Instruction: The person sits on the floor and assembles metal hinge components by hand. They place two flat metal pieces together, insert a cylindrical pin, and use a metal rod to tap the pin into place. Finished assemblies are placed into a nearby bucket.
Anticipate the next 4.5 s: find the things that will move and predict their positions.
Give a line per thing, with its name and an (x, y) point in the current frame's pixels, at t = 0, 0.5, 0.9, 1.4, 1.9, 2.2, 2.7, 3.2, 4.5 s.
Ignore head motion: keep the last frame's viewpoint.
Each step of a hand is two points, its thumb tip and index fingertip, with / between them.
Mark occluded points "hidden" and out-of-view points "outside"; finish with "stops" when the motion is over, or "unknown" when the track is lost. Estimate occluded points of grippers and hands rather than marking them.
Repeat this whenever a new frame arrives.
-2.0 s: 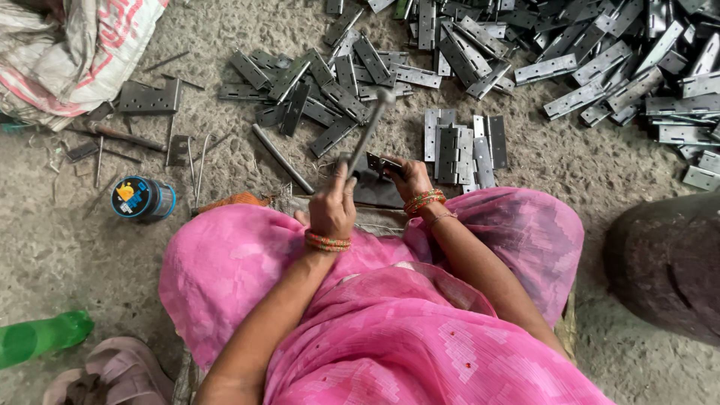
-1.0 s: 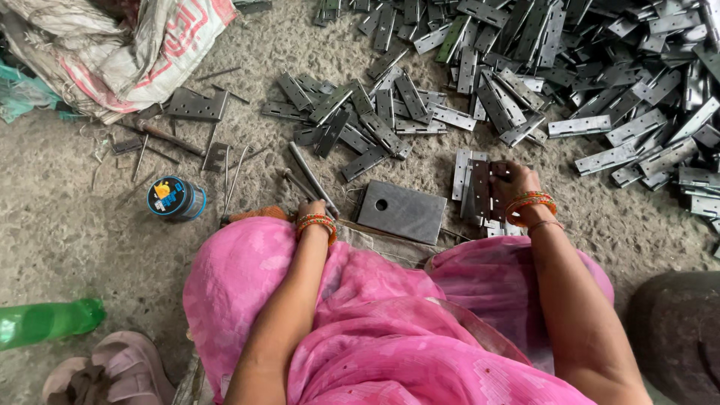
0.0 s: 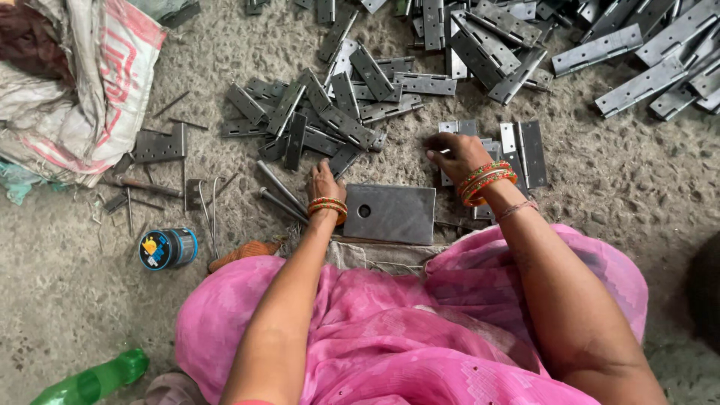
metal striking rod with a head: (283, 206) (283, 206) (283, 206) (283, 206) (283, 206) (283, 206) (283, 206) (287, 212) (316, 170)
steel hinge: (341, 161) (349, 179) (330, 162) (373, 192) (398, 183) stops
left hand: (342, 178)/(325, 155) (347, 181)/(346, 178) (347, 187)/(339, 179) (378, 211)/(371, 202) (385, 193)/(384, 186) (378, 199)/(383, 192) (296, 207)/(283, 206) (296, 204)/(295, 205) (332, 216)/(324, 195)
right hand: (426, 152)/(424, 141) (412, 164)/(408, 151) (409, 169)/(405, 156) (401, 175)/(403, 164) (392, 169)/(396, 161) (395, 175)/(386, 159) (396, 180)/(387, 163) (390, 184)/(379, 170) (392, 183)/(384, 170)

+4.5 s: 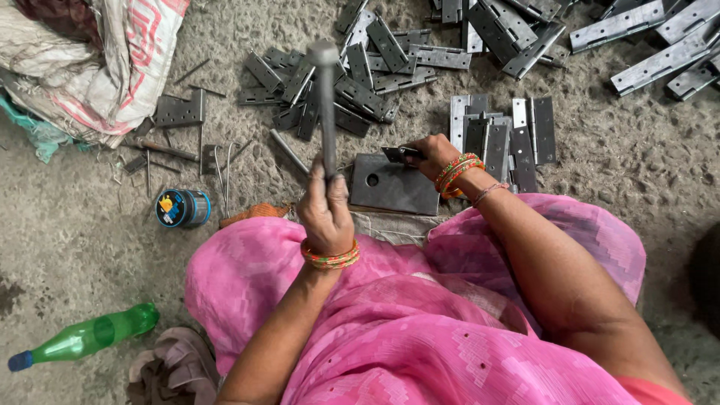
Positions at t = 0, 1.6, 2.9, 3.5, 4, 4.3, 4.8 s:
metal striking rod with a head: (327, 118) (296, 172) stops
steel hinge: (366, 99) (366, 99) (366, 99) (363, 98) (358, 99) (351, 144) (312, 110)
left hand: (341, 181)/(334, 160) (323, 175)/(317, 168) (411, 182)/(407, 166) (380, 110)/(343, 106) (363, 129)/(343, 112) (344, 153)/(344, 144) (322, 142)/(315, 126)
right hand: (401, 156)/(394, 144) outside (599, 51)/(599, 40) (546, 66)/(545, 55) (507, 78)/(505, 69) (467, 89)/(465, 83) (441, 108)/(435, 107)

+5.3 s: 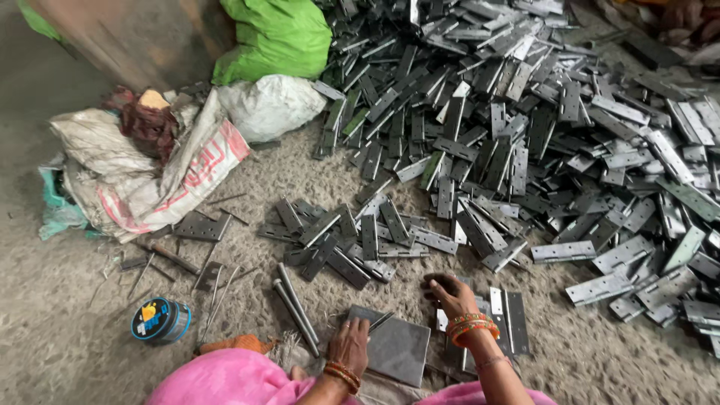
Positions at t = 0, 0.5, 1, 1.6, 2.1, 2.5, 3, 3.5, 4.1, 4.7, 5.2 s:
metal striking rod with a head: (295, 317) (295, 317) (295, 317) (295, 317) (295, 317) (295, 317) (295, 317) (289, 307) (292, 307) (264, 281) (379, 320)
steel hinge: (377, 324) (384, 320) (376, 316) (398, 347) (397, 353) (401, 360) (388, 359) (411, 328) (402, 326) (401, 325) (400, 332)
left hand: (366, 335)/(363, 323) (362, 341)/(368, 324) (378, 331)/(365, 311) (397, 355)/(385, 338) (390, 354)/(382, 350) (385, 353)/(384, 351) (388, 351)/(397, 350) (325, 305)/(317, 299) (314, 318)/(304, 316) (294, 312)/(294, 288) (370, 331)/(367, 317)
right hand: (433, 282)/(427, 279) (424, 291)/(420, 289) (388, 322)/(393, 318) (398, 334)/(401, 326) (390, 349)/(393, 324) (400, 349)/(397, 333) (397, 358)/(393, 350) (419, 313)/(419, 305) (400, 314)/(401, 301) stops

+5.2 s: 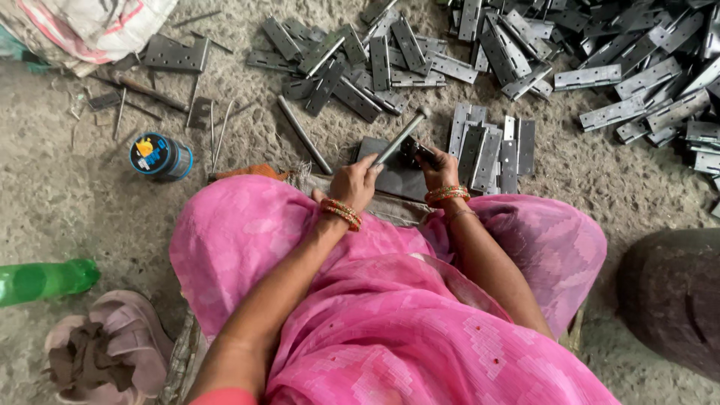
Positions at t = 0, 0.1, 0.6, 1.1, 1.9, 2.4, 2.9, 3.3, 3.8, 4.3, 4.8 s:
metal striking rod with a head: (396, 143) (387, 99) (386, 150) (409, 138) (263, 155) stops
steel hinge: (419, 153) (418, 151) (420, 152) (422, 156) (446, 146) hidden hidden hidden hidden hidden hidden
steel hinge: (324, 88) (324, 88) (324, 88) (324, 88) (324, 88) (324, 88) (324, 88) (324, 88) (324, 88) (329, 87) (333, 101)
left hand: (380, 161)/(377, 149) (367, 141)/(364, 126) (369, 168)/(367, 159) (388, 165)/(388, 149) (307, 157)/(308, 162) (312, 158)/(308, 160) (313, 159)/(302, 152) (316, 152)/(303, 142) (327, 132)/(314, 113) (329, 120)/(308, 99) (334, 118)/(331, 117)
right hand: (409, 147)/(410, 131) (411, 148)/(411, 132) (412, 148)/(412, 138) (415, 147)/(414, 138) (449, 128)/(445, 126) outside unknown

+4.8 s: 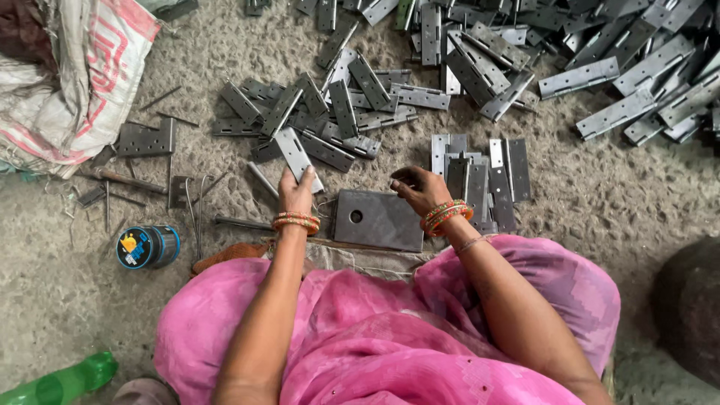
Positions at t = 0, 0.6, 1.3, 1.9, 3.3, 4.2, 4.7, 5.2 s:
steel hinge: (298, 160) (360, 200) (382, 198) (398, 192) (429, 166) (427, 161) stops
steel hinge: (312, 96) (312, 96) (312, 96) (312, 96) (305, 89) (329, 173) (294, 166) (358, 203)
left hand: (309, 167)/(307, 165) (361, 219)/(351, 210) (372, 197)/(375, 187) (390, 202)/(393, 193) (320, 87)/(290, 95) (332, 172)/(332, 167) (309, 179)/(293, 173) (353, 215)/(346, 202)
right hand: (392, 180)/(392, 173) (387, 181)/(389, 174) (388, 184)/(386, 187) (389, 185)/(395, 172) (420, 161)/(429, 160) (416, 147)/(421, 144) (424, 136)/(428, 132) (417, 138)/(421, 138)

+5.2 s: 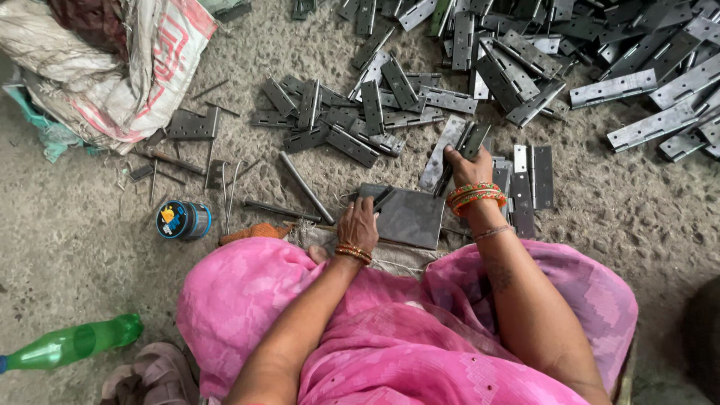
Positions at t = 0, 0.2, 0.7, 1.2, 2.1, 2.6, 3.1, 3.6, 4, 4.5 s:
metal striking rod with a head: (281, 211) (281, 211) (281, 211) (281, 211) (281, 211) (281, 211) (281, 211) (264, 208) (262, 207) (280, 200)
steel hinge: (453, 155) (447, 168) (434, 173) (438, 168) (422, 192) (430, 177) (437, 169) (422, 189) stops
steel hinge: (380, 199) (373, 197) (414, 173) (416, 177) (403, 195) (413, 185) (434, 169) (415, 191) stops
left hand: (375, 214)/(369, 200) (373, 208)/(366, 195) (408, 199)/(401, 174) (417, 201)/(407, 174) (396, 202)/(393, 184) (407, 199)/(396, 179) (318, 188)/(310, 184) (299, 204)/(294, 206) (302, 200)/(302, 206) (301, 187)/(309, 195)
right hand: (444, 140)/(448, 141) (434, 153)/(439, 154) (400, 173)/(419, 178) (412, 164)/(420, 167) (405, 167)/(411, 176) (403, 180)/(405, 178) (423, 156)/(425, 152) (403, 184)/(407, 177) stops

